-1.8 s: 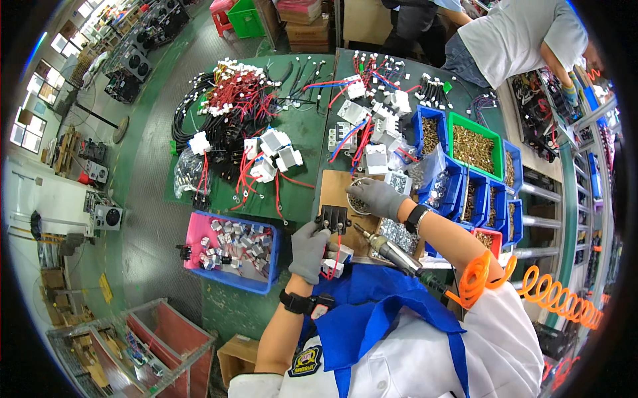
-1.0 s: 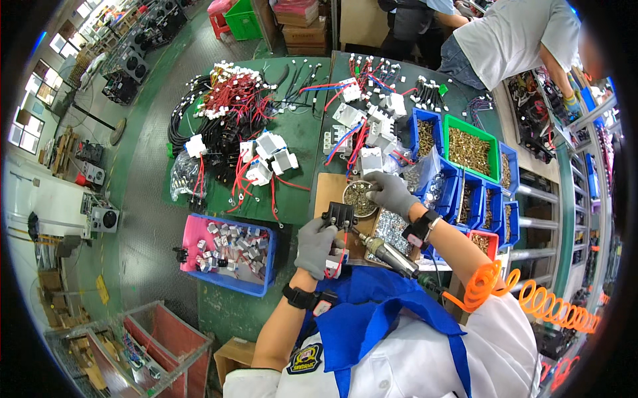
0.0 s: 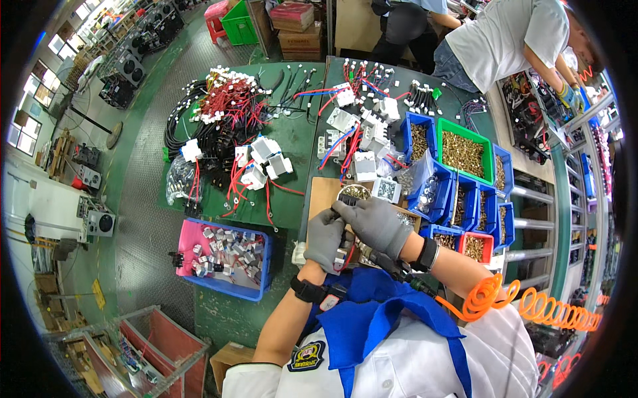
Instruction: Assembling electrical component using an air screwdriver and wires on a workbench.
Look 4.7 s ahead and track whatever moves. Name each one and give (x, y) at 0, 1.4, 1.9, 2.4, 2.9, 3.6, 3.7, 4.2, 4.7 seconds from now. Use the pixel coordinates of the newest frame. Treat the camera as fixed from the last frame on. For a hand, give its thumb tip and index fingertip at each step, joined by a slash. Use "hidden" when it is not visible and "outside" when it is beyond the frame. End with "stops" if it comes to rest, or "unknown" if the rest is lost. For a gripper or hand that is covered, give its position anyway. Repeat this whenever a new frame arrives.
black terminal block: (347, 202) (348, 216) (354, 213) (348, 211) (351, 211) (348, 216) (347, 216) hidden hidden
left hand: (343, 216)/(348, 216) (340, 229)/(345, 225) (346, 226)/(350, 223) (352, 221)/(355, 219) stops
right hand: (351, 220)/(343, 208) (390, 240)/(385, 238) (384, 206)/(380, 197) (362, 212)/(357, 199) (360, 218)/(357, 201) (361, 217)/(354, 204) (361, 218)/(356, 206) (357, 224)/(351, 217) (357, 226)/(350, 217)

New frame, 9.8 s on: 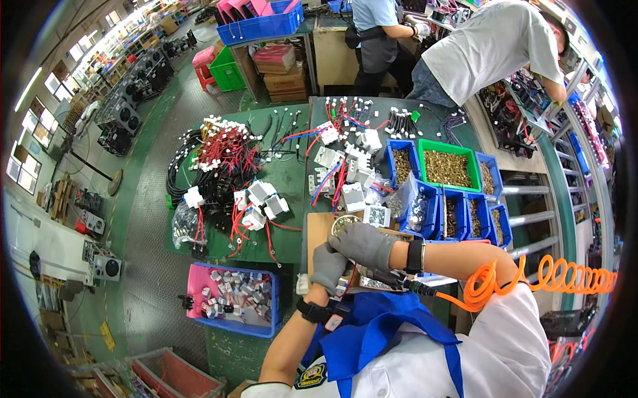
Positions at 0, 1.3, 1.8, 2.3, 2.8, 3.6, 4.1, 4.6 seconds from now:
black terminal block: hidden (336, 247) (349, 245) (351, 247) (351, 247) (353, 248) (348, 251) (344, 247)
left hand: (347, 245)/(348, 250) (327, 257)/(332, 257) (341, 256)/(344, 258) (353, 254)/(356, 254) (354, 253)/(356, 251) (360, 254)/(361, 255) (359, 251)/(359, 255) (358, 247)/(358, 252)
right hand: (344, 248)/(341, 242) (388, 262)/(385, 256) (392, 247)/(391, 244) (364, 247)/(355, 227) (362, 250)/(357, 233) (365, 250)/(356, 240) (367, 252)/(358, 244) (361, 247)/(354, 240)

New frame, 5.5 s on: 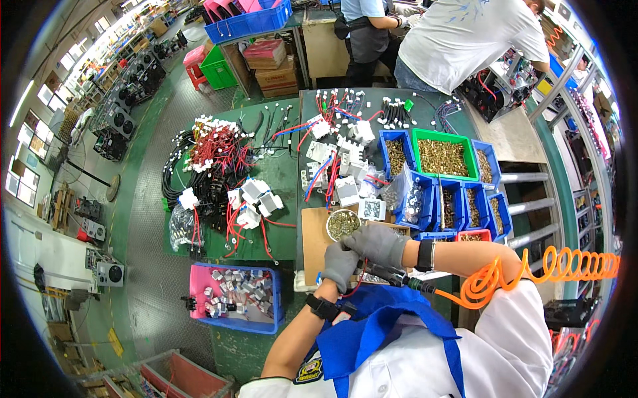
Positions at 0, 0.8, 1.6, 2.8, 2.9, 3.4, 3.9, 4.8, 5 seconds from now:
air screwdriver: (386, 273) (386, 273) (386, 273) (351, 241) (339, 231) (374, 239) (381, 241) (377, 225) (377, 223)
black terminal block: hidden hidden (345, 235) (311, 239) (310, 239) (313, 239) (335, 239) (340, 242) (340, 242)
white circuit breaker with red wires: hidden hidden (336, 281) (322, 284) (321, 284) (324, 285) (335, 286) stops
left hand: (359, 245)/(360, 249) (351, 237)/(352, 243) (340, 244)/(344, 243) (306, 250)/(310, 249) (305, 250)/(308, 248) (310, 251)/(315, 247) (335, 247)/(338, 247) (337, 251)/(342, 243) (337, 251)/(342, 243)
right hand: (360, 248)/(353, 243) (353, 240)/(345, 234) (359, 226)/(350, 219) (351, 264)/(342, 236) (341, 253)/(336, 222) (352, 245)/(353, 225) (361, 235)/(365, 213) (354, 228)/(349, 215) (354, 229)/(347, 213)

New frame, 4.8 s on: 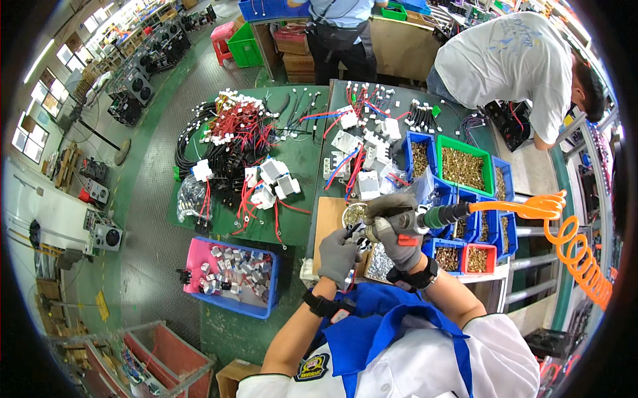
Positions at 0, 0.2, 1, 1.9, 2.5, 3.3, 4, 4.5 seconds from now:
air screwdriver: (407, 222) (406, 220) (382, 287) (381, 276) stops
black terminal block: (356, 235) (356, 235) (303, 213) (354, 189) (187, 183) hidden hidden hidden
white circuit breaker with red wires: (346, 281) (345, 280) (330, 271) (345, 267) (208, 223) (205, 200) stops
white circuit breaker with red wires: (251, 176) (251, 176) (251, 176) (251, 176) (251, 176) (250, 175) (255, 127) (353, 241)
left hand: (352, 243)/(357, 237) (352, 243)/(357, 236) (318, 232)/(327, 234) (348, 253)/(351, 246) (194, 191)/(201, 191) (255, 183)/(248, 189) (245, 148)/(251, 140) (301, 238)/(300, 247)
right hand: (379, 222)/(377, 208) (379, 224)/(375, 206) (373, 282)/(355, 273) (369, 184)/(360, 178) (381, 214)/(377, 209) (365, 226)/(365, 213) (358, 222)/(366, 188) (364, 269)/(356, 235)

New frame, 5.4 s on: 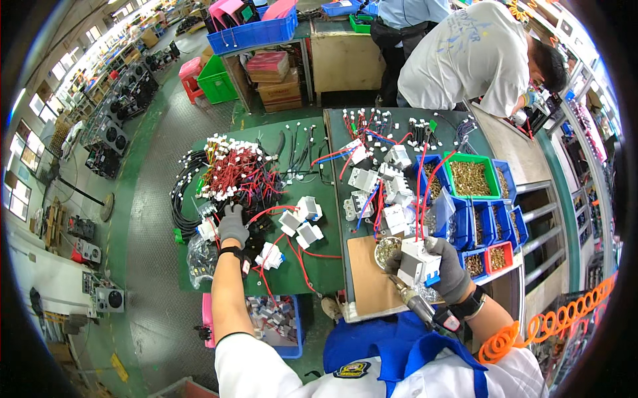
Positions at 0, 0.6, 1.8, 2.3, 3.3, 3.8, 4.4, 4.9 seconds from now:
white circuit breaker with red wires: (419, 263) (408, 285) (384, 297) (389, 299) (397, 302) stops
black terminal block: hidden (319, 279) (367, 294) (378, 294) (370, 260) (365, 262) (369, 261) (375, 259)
left hand: (242, 230)/(239, 208) (305, 270)/(315, 264) (371, 300)/(370, 287) (387, 309)/(382, 292) (373, 263)/(380, 257) (384, 267)/(376, 253) (384, 268)/(377, 256) (386, 269)/(381, 259)
right hand: (431, 241)/(400, 246) (418, 255)/(397, 264) (408, 252)/(399, 264) (397, 261)/(392, 272) (397, 285)/(384, 282) (394, 281)/(394, 281) (392, 282)/(396, 290) (403, 251)/(398, 250)

